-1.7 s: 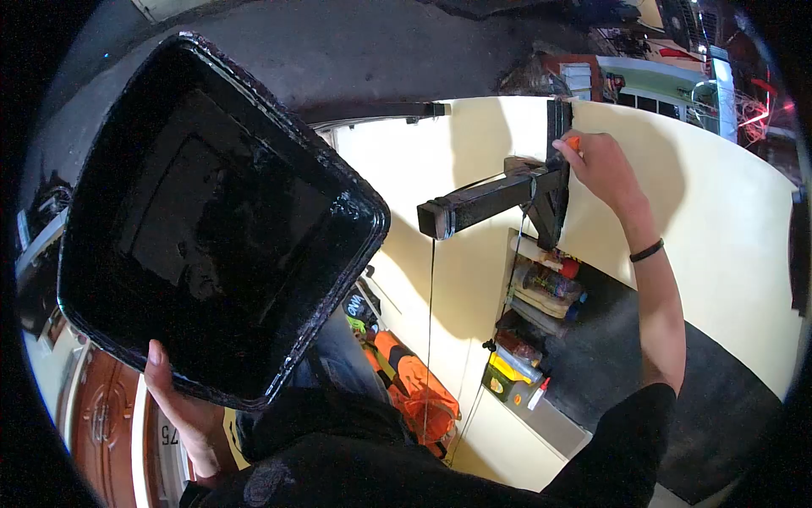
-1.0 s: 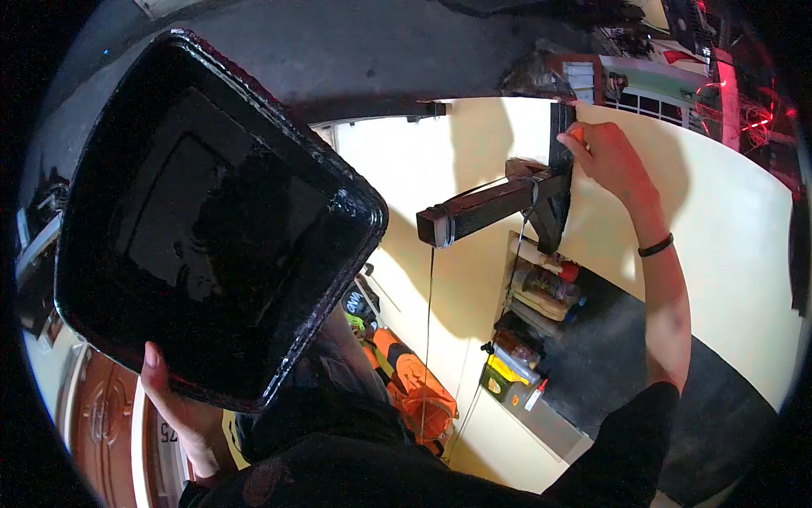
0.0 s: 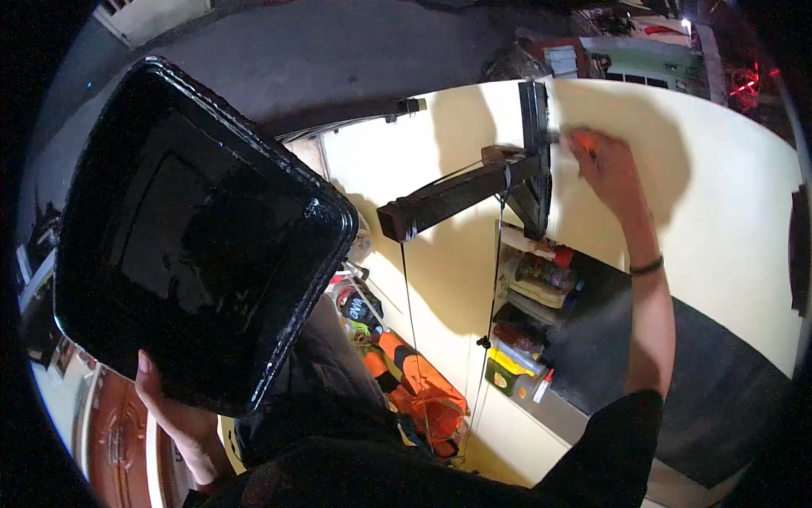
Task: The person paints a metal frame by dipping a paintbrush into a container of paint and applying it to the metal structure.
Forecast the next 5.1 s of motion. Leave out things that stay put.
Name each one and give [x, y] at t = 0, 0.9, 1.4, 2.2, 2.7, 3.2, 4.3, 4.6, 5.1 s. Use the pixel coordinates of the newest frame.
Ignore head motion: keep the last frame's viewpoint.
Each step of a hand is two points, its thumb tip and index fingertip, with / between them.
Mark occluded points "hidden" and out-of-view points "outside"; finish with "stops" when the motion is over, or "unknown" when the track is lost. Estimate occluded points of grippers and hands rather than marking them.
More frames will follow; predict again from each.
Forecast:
black plastic paint tray: [200, 239] [206, 251] [209, 257] [211, 233] [215, 231] [211, 231] [217, 230] [218, 229] [213, 236]
paintbrush with orange-tipped handle: [568, 140] [529, 127] [532, 100] [536, 103] [539, 105] [534, 111] [546, 122] [551, 127] [567, 138]
right hand: [569, 141]/[569, 138] [524, 128]/[534, 127] [525, 74]/[540, 102] [529, 84]/[541, 100] [540, 75]/[546, 98] [529, 78]/[541, 104] [557, 84]/[558, 107] [565, 95]/[567, 112] [586, 118]/[580, 130]

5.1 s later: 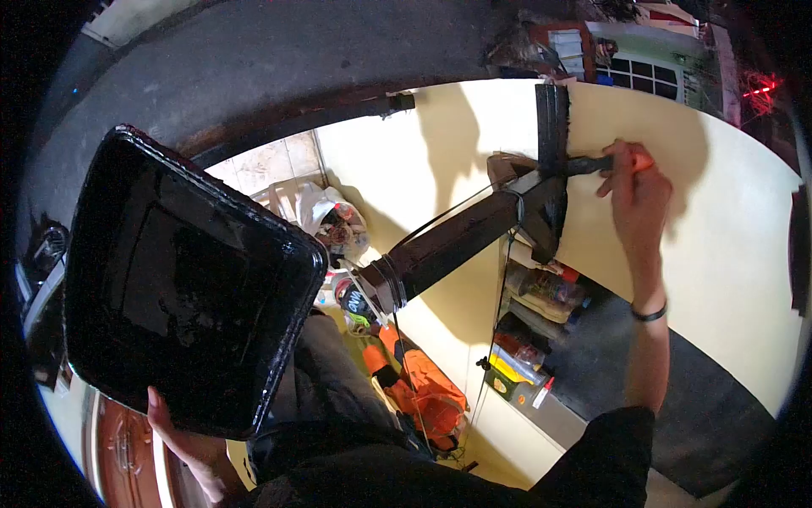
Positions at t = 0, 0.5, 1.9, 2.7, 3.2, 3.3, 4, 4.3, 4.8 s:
black plastic paint tray: [190, 284] [190, 315] [267, 476] [242, 447] [229, 473] [216, 454] [182, 451] [200, 441] [249, 301]
paintbrush with orange-tipped handle: [594, 165] [603, 240] [580, 270] outside outside outside outside outside [307, 359]
left hand: [141, 389]/[166, 350] [157, 431]/[170, 380] outside/[257, 495] [244, 489]/[202, 449] outside/[192, 472] [223, 499]/[189, 463] [192, 497]/[182, 464] [198, 489]/[189, 456] [222, 345]/[218, 312]
right hand: [619, 146]/[608, 156] [630, 248]/[612, 237] [588, 271]/[578, 255] outside/[411, 507] outside outside outside outside [304, 367]/[311, 355]

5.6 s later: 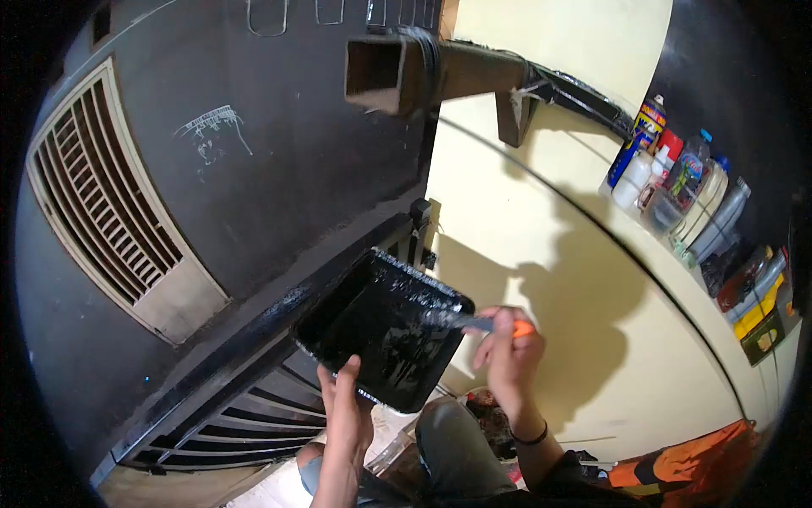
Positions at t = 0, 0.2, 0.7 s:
black plastic paint tray: [382, 330] [403, 315] [416, 321]
paintbrush with orange-tipped handle: [480, 323] [496, 307] [506, 290]
left hand: [352, 360]/[339, 343] [370, 343]/[358, 327] [385, 349]/[371, 330]
right hand: [501, 312]/[479, 317] [541, 296]/[508, 302] [552, 290]/[530, 292]

